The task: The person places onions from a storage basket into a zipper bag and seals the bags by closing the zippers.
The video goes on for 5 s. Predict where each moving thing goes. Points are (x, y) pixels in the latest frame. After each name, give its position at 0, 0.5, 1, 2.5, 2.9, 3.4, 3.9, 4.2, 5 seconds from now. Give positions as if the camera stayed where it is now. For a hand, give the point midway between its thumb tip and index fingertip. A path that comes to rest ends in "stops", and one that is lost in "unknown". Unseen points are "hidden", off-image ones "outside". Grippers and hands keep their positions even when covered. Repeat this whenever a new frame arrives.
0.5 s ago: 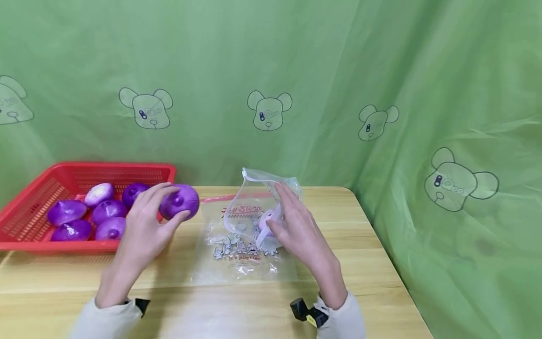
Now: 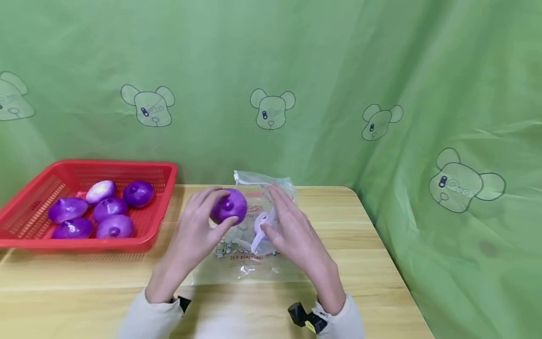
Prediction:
pale lilac onion: (263, 225) (257, 233) (254, 235) hidden hidden (257, 234) (258, 230) (269, 226) (268, 225)
purple and white onion: (229, 207) (238, 209) (235, 225) (258, 216) (248, 228) (254, 208) (257, 204) (278, 203) (275, 203)
left hand: (246, 204) (254, 209) (243, 209) (241, 206) (260, 229) (267, 224) (266, 217) (242, 204) (144, 203)
right hand: (279, 205) (267, 212) (269, 208) (295, 194) (285, 197) (280, 199) (283, 195) (294, 191) (291, 193)

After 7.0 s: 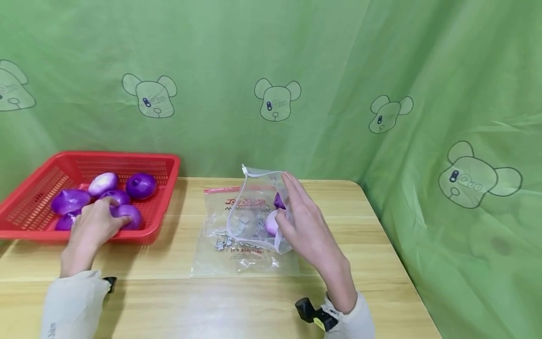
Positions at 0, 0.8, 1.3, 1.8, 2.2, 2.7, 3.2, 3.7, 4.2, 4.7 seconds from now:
clear bag with white zipper: (263, 209) (263, 209) (263, 209) (263, 209) (262, 209) (262, 210) (261, 210) (257, 212) (254, 214) (250, 216)
pale lilac onion: (276, 223) (276, 224) (276, 223) (276, 223) (276, 223) (275, 223) (274, 224) (270, 226) (266, 227) (261, 229)
purple and white onion: (280, 202) (280, 202) (280, 202) (280, 202) (280, 202) (280, 201) (278, 202) (275, 204) (271, 206) (265, 206)
light purple onion: (126, 218) (127, 209) (132, 205) (133, 201) (136, 196) (165, 196) (189, 199) (209, 201) (231, 215) (234, 225)
left hand: (141, 210) (144, 199) (147, 196) (150, 192) (154, 188) (181, 191) (205, 196) (221, 204) (242, 220) (248, 227)

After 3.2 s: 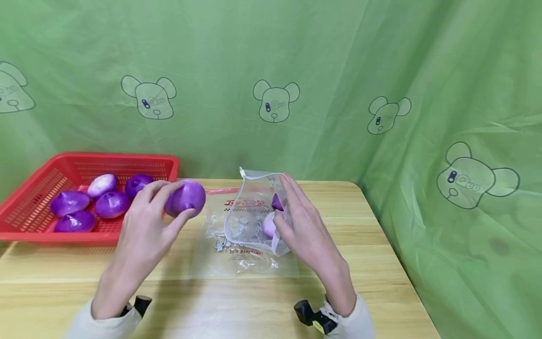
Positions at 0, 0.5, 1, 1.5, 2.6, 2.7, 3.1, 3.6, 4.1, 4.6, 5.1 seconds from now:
clear bag with white zipper: (259, 211) (256, 213) (253, 215) (248, 217) (250, 215) (250, 215) (251, 217) (252, 215) stops
pale lilac onion: (273, 225) (269, 227) (264, 228) (259, 230) (261, 229) (261, 229) (263, 231) hidden hidden hidden hidden
purple and white onion: (277, 203) (273, 205) (269, 207) (264, 207) (265, 206) (265, 206) (267, 206) (270, 205) stops
light purple onion: (186, 200) (207, 203) (230, 216) (232, 226) (243, 227) (244, 227) (246, 228) (250, 226) (253, 224) stops
left hand: (203, 198) (220, 205) (241, 221) (247, 228) (247, 229) (248, 230) (246, 229) (229, 215) (194, 196) (141, 186) (114, 198)

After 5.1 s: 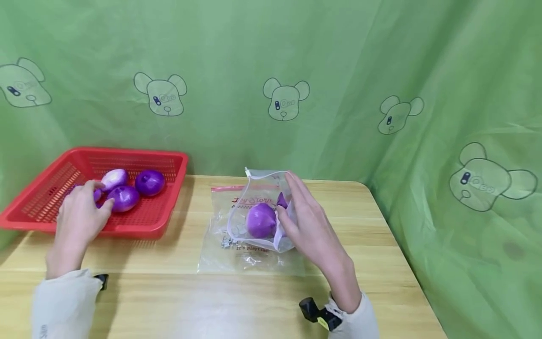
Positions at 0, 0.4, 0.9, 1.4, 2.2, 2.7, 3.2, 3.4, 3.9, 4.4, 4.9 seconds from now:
dark purple onion: (90, 213) (90, 213) (97, 214) (97, 214) (93, 213) (88, 207) (82, 201) (84, 199) (96, 191) (114, 186) (136, 183)
left hand: (125, 192) (116, 200) (117, 203) (116, 206) (114, 207) (110, 201) (106, 195) (109, 193) (119, 185) (135, 180) (150, 180)

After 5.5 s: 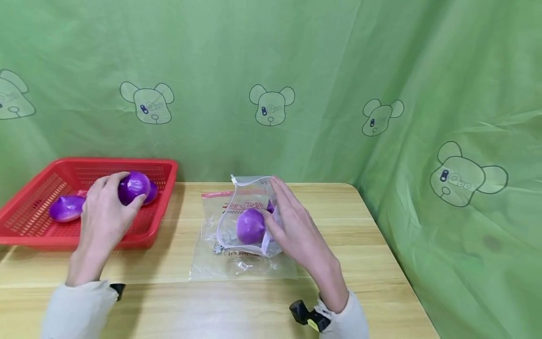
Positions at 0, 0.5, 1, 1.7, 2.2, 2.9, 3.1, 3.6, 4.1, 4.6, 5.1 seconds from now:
clear bag with white zipper: (251, 216) (252, 216) (251, 215) (252, 215) (253, 218) (254, 221) (256, 220) (258, 211) (262, 211) (259, 221) (258, 218)
pale lilac onion: hidden hidden hidden hidden hidden hidden (271, 233) (273, 231) (276, 229) (273, 245) (274, 240)
purple and white onion: (270, 207) (271, 206) (270, 205) (272, 206) (272, 210) (270, 211) (273, 207) (275, 209) (282, 205) hidden hidden
light purple onion: (251, 226) (251, 226) (251, 225) (252, 226) (256, 236) (251, 234) (252, 235) (250, 222) (253, 221) (253, 230) (254, 227)
dark purple onion: (134, 188) (149, 191) (165, 193) (213, 208) (251, 212) (252, 201) (253, 201) (258, 203) (262, 200) (266, 212) (267, 209)
left hand: (151, 184) (167, 188) (183, 192) (232, 209) (265, 215) (256, 212) (247, 208) (236, 209) (237, 208) (238, 214) (239, 208)
right hand: (281, 194) (282, 193) (282, 193) (283, 195) (282, 197) (279, 199) (285, 193) (300, 190) (302, 187) (287, 204) (289, 196)

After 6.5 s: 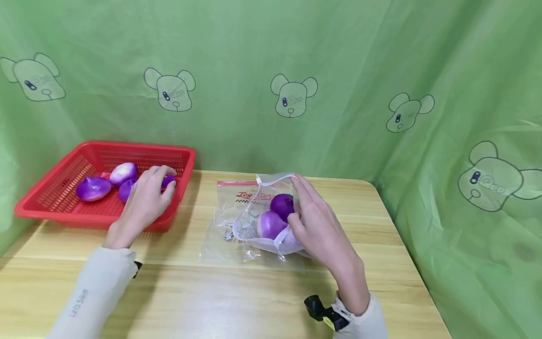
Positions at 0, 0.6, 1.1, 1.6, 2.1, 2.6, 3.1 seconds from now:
purple onion: (126, 190) (126, 190) (126, 190) (142, 189) stops
left hand: (190, 178) (176, 181) (165, 184) (159, 185) (158, 190) (155, 188) (156, 184)

